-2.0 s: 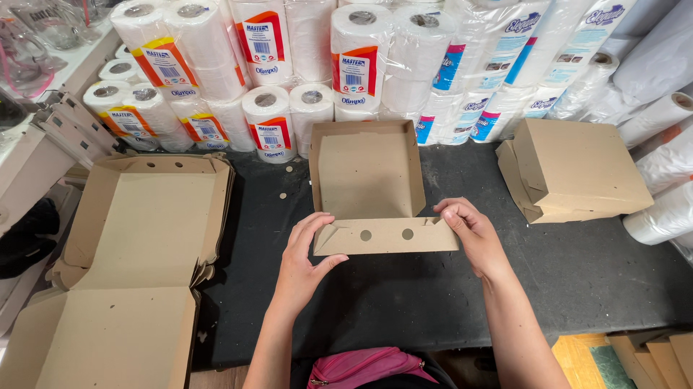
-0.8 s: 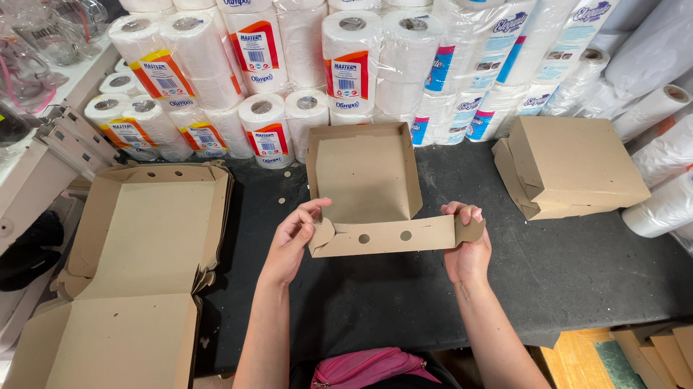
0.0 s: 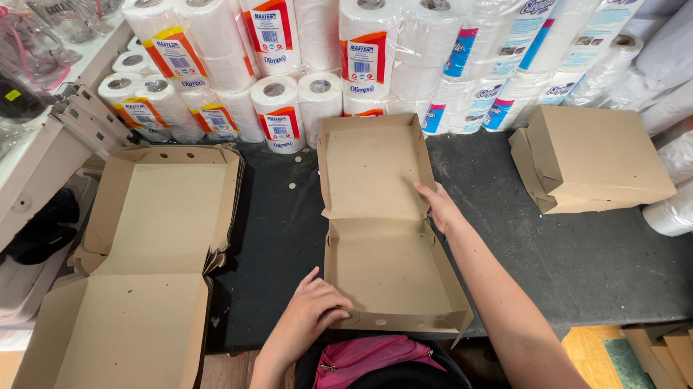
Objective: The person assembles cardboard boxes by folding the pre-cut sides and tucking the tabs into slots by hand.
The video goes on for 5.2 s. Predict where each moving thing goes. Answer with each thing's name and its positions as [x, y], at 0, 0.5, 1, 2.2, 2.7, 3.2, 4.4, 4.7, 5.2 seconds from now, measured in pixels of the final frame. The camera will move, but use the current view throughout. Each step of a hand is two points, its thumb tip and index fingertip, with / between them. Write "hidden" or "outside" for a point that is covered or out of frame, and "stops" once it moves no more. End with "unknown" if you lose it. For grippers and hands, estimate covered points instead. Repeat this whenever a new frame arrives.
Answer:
brown cardboard clamshell box: [381, 221] [422, 206] [403, 216] [394, 211] [397, 210] [361, 216] [337, 217] stops
left hand: [349, 311]/[351, 311] [336, 266]/[339, 265] [400, 286]/[400, 271] [370, 254]/[371, 255] [370, 255]/[368, 259] [319, 267]/[314, 269] [380, 264]/[387, 258] [382, 266]/[386, 256] [383, 266]/[386, 263]
right hand: [417, 182]/[431, 178] [503, 201]/[492, 203] [475, 234]/[460, 224] [385, 262]/[381, 260] [405, 267]/[399, 266] [440, 267]/[439, 262] [445, 250]/[441, 248] [445, 253]/[440, 254] [461, 232]/[465, 227]

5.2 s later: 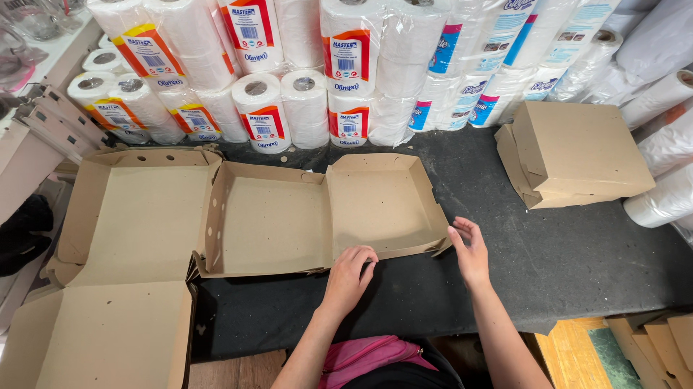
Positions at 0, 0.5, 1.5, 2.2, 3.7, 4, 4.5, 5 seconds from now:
brown cardboard clamshell box: [327, 217] [336, 215] [340, 157] [337, 213] [366, 217] [365, 214] [368, 214] [367, 222]
left hand: [373, 265]/[376, 261] [355, 185]/[354, 182] [220, 95]/[252, 104] [327, 272]/[322, 261] [307, 298]/[308, 298] [272, 304]/[281, 291] [266, 306]/[281, 295] [259, 283]/[266, 276]
right hand: [450, 228]/[454, 223] [467, 220]/[466, 204] [461, 238]/[465, 216] [391, 265]/[389, 262] [433, 250]/[428, 237] [341, 282]/[330, 269] [340, 269]/[327, 271] [349, 305]/[341, 293]

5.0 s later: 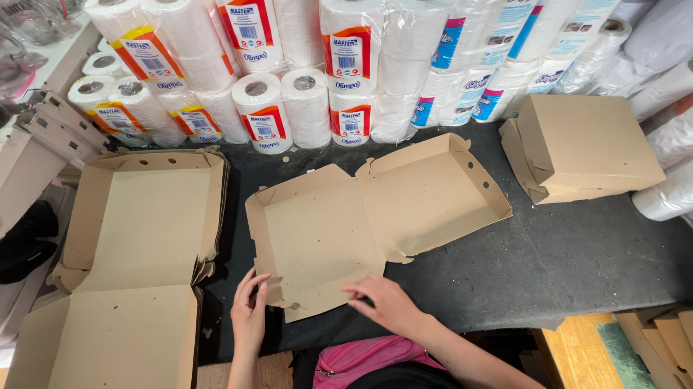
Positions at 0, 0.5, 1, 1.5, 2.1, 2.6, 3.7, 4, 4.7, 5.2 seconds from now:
brown cardboard clamshell box: [370, 221] [372, 221] [343, 219] [142, 300] [122, 298] [127, 297] [129, 289] stops
brown cardboard clamshell box: [587, 140] [587, 140] [587, 140] [587, 140] [587, 140] [587, 140] [587, 140] [587, 140] [593, 147] [469, 181]
left hand: [263, 286]/[270, 278] [265, 273]/[261, 258] [202, 333]/[187, 308] outside outside outside [322, 271]/[318, 254] [345, 269]/[336, 252] [338, 268]/[331, 251] [374, 255]/[368, 225]
right hand: [354, 307]/[346, 294] [451, 255]/[448, 253] [451, 239]/[453, 221] [268, 229]/[262, 212] [181, 289]/[168, 264] [187, 351]/[169, 321] [510, 258]/[506, 249] [578, 196]/[591, 190] [595, 167]/[592, 189] [482, 226]/[478, 225]

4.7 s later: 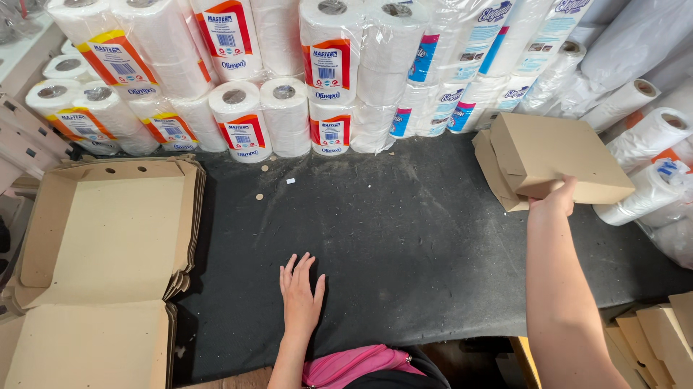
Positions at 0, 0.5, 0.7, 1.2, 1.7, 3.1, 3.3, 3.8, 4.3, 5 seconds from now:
brown cardboard clamshell box: [559, 157] [450, 187] [386, 209] [355, 214] [360, 221] [351, 194] [348, 194] [349, 197] [350, 199] [355, 204]
left hand: [321, 276]/[314, 259] [357, 262]/[352, 231] [370, 260]/[383, 238] [318, 248]/[313, 222] [345, 252]/[345, 228] [326, 248]/[293, 206] [326, 253]/[295, 212] [325, 257]/[298, 217] [312, 247]/[299, 223] [305, 232]/[305, 244]
right hand: [560, 175]/[558, 196] [460, 231]/[456, 231] [413, 242]/[409, 244] [411, 244]/[450, 204] [407, 230]/[416, 191] [404, 221]/[409, 194] [420, 212]/[418, 204] [414, 213]/[414, 222] [462, 202]/[443, 219] [466, 207]/[447, 228]

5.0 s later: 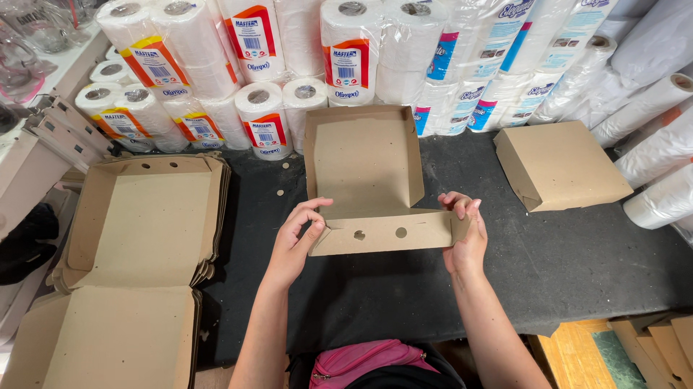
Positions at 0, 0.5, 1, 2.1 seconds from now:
brown cardboard clamshell box: [369, 188] [369, 187] [368, 194] [410, 208]
left hand: [322, 220]/[323, 233] [323, 215]/[329, 230] [320, 229]/[317, 243] [378, 285]/[378, 261]
right hand: [484, 200]/[464, 221] [477, 201]/[459, 222] [489, 200]/[462, 214] [499, 211]/[488, 206]

